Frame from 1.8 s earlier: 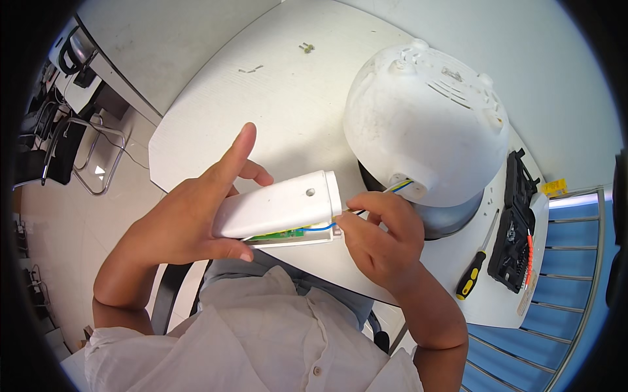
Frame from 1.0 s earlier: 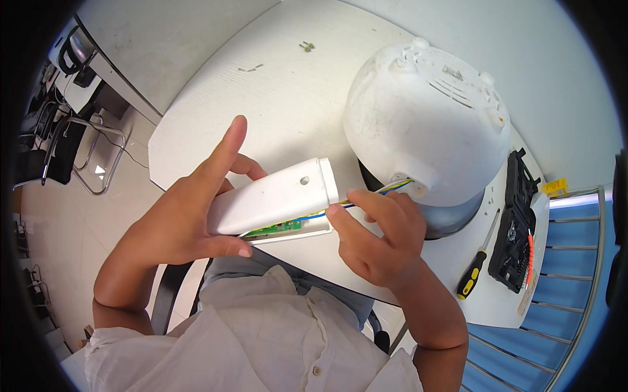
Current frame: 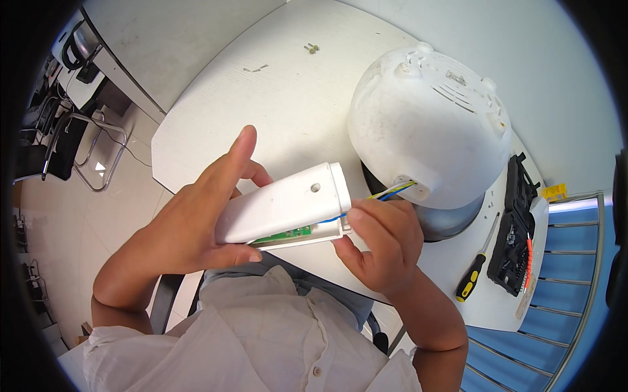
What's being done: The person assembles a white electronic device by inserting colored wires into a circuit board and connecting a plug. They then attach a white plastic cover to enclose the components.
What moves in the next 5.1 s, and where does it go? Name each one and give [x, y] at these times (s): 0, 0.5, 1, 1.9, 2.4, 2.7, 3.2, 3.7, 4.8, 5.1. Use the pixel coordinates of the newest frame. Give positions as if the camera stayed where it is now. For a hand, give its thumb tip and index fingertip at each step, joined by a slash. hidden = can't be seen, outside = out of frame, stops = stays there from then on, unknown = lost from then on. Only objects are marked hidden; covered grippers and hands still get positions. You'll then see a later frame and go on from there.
white plastic handle cover: [283, 204] [283, 204] [280, 207] [284, 209] [286, 203] [285, 200] [289, 201] [287, 199] [291, 226] [288, 235]
white handle housing with circuit board: [289, 236] [290, 237] [287, 241] [288, 241] [291, 236] [289, 233] [294, 235] [294, 233] [315, 252] [310, 255]
bundle of colored wires: [347, 214] [347, 215] [344, 214] [345, 211] [345, 204] [342, 200] [350, 205] [346, 204] [352, 214] [360, 200]
left hand: [256, 259]/[252, 123] [259, 261]/[246, 118] [260, 264]/[241, 119] [259, 262]/[251, 126] [262, 259]/[247, 120] [259, 258]/[248, 121] [266, 261]/[247, 115] [266, 258]/[243, 110] [292, 274]/[291, 190] [285, 270]/[292, 198]
right hand: [348, 226]/[345, 216] [349, 217]/[351, 207] [347, 222]/[343, 210] [336, 233]/[330, 216] [341, 227]/[335, 205] [339, 225]/[329, 201] [335, 227]/[333, 204] [333, 233]/[352, 195] [333, 255]/[367, 207] [327, 251]/[365, 204]

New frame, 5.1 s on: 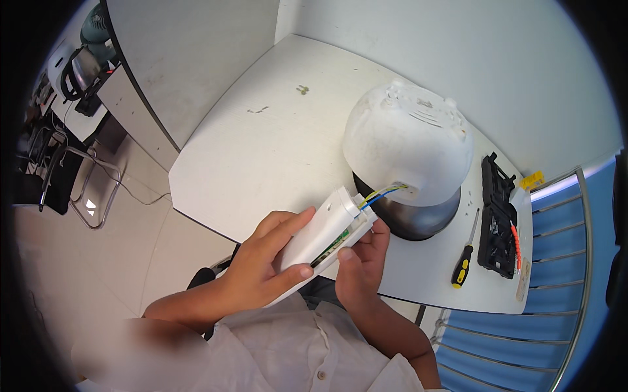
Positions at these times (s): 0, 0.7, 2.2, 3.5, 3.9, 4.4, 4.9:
white plastic handle cover: [311, 240] [283, 230] [344, 219] [347, 220] [347, 218] [351, 220] hidden
white handle housing with circuit board: [329, 255] [320, 254] [330, 273] [348, 272] stops
bundle of colored wires: [361, 208] [353, 209] [379, 233] [378, 222] stops
left hand: [311, 269]/[311, 212] [292, 244]/[292, 172] [363, 236]/[362, 174] [361, 236]/[363, 173] [359, 237]/[359, 173] [357, 238]/[358, 169] unknown
right hand: [341, 250]/[364, 212] [339, 249]/[358, 213] [374, 248]/[373, 212] [371, 236]/[380, 215] [373, 239]/[381, 215] [374, 235]/[380, 215] [373, 243]/[380, 215]

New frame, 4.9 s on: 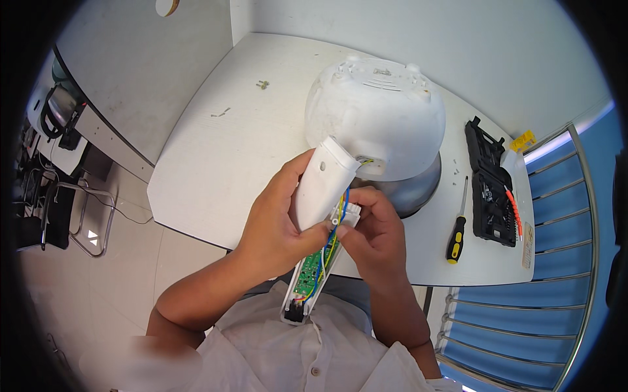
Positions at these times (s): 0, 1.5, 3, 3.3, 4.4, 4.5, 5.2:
white plastic handle cover: hidden [280, 240] [293, 225] [288, 224] [298, 223] [301, 221] [300, 226]
white handle housing with circuit board: [319, 263] [317, 250] [305, 260] [298, 260] [307, 260] [309, 262] [312, 264]
bundle of colored wires: [342, 209] [328, 197] [341, 211] [333, 205] [340, 206] stops
right hand: [340, 227]/[342, 197] [324, 221]/[332, 192] [335, 226]/[338, 202] [339, 221]/[333, 192] [337, 219]/[337, 199] [333, 220]/[337, 194] [321, 238]/[346, 171]

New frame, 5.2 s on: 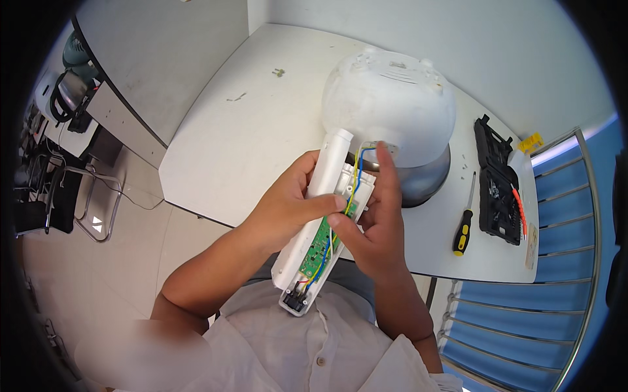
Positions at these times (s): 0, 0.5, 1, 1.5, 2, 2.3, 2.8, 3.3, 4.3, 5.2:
white plastic handle cover: [314, 206] [308, 210] [310, 209] [320, 209] [290, 203] [300, 220] [307, 230] [316, 234] [309, 228] [321, 233]
white handle housing with circuit board: [324, 243] [322, 248] [321, 251] [341, 243] [342, 236] [335, 235] [330, 233] [342, 234] [336, 228] [337, 234]
bundle of colored wires: [352, 188] [336, 182] [337, 180] [352, 184] [346, 179] [341, 178] [330, 172] [333, 168] [328, 151] [329, 156]
left hand: [342, 199]/[343, 160] [328, 185]/[344, 168] [330, 187]/[346, 170] [348, 205]/[341, 167] [302, 190]/[307, 158] [302, 208]/[313, 180] [311, 214]/[320, 186] [321, 215]/[322, 186] [314, 202]/[315, 169] [324, 211]/[330, 181]
right hand: [335, 217]/[361, 153] [325, 208]/[351, 145] [327, 210]/[355, 144] [343, 222]/[373, 159] [344, 218]/[369, 157] [338, 213]/[366, 151] [324, 201]/[361, 150] [330, 209]/[355, 168] [325, 217]/[344, 173] [334, 223]/[349, 181]

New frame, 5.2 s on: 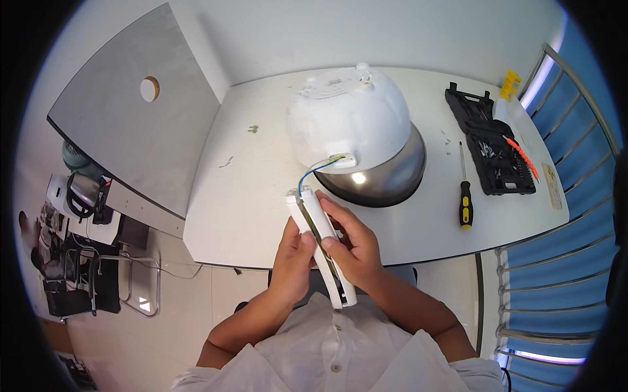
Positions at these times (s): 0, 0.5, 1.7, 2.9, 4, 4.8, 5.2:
white plastic handle cover: [315, 251] [316, 248] [319, 244] [311, 244] [309, 245] [306, 244] [295, 251]
white handle housing with circuit board: [330, 248] [332, 247] [332, 238] [328, 233] [326, 237] [323, 234] [313, 255]
bundle of colored wires: [300, 187] [310, 190] [330, 204] [326, 203] [330, 203] [319, 202] [311, 214]
left hand: [306, 233]/[314, 206] [314, 236]/[318, 209] [324, 261]/[318, 217] [306, 262]/[320, 221] [317, 265]/[324, 221] [329, 267]/[320, 221] [321, 270]/[299, 230]
right hand: [326, 240]/[323, 201] [330, 245]/[331, 208] [331, 255]/[341, 231] [328, 256]/[336, 229] [325, 261]/[334, 237] [319, 255]/[334, 219] [329, 222]/[316, 197]

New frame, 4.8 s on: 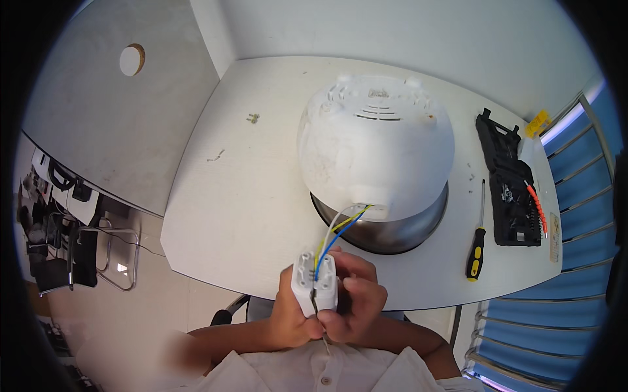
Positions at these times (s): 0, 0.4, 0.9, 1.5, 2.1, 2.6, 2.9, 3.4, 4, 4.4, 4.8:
white plastic handle cover: [303, 291] [288, 290] [280, 289] [282, 286] [274, 284] [257, 287] [261, 285] [266, 287] [254, 287] [266, 284] [259, 289]
white handle housing with circuit board: [327, 291] [308, 297] [290, 304] [291, 304] [288, 300] [285, 303] [286, 301] [293, 307] [278, 308] stops
bundle of colored wires: [326, 245] [312, 249] [309, 270] [317, 281] [321, 284] [323, 283] [325, 284] [339, 287] [315, 282] [322, 283] [319, 279]
left hand: [329, 327]/[321, 259] [315, 317]/[294, 265] [298, 322]/[292, 258] [302, 318]/[294, 261] [292, 315]/[286, 263] [276, 305]/[274, 256] [274, 304]/[270, 257] [287, 306]/[286, 254] [270, 306]/[267, 261] [276, 304]/[273, 260] [280, 306]/[278, 257]
right hand: [319, 312]/[343, 279] [337, 279]/[327, 250] [323, 263]/[314, 257] [328, 281]/[326, 267] [334, 280]/[327, 267] [335, 277]/[332, 267] [338, 279]/[333, 270] [340, 281]/[336, 263] [324, 279]/[323, 267] [331, 274]/[336, 269] [330, 270]/[320, 260]

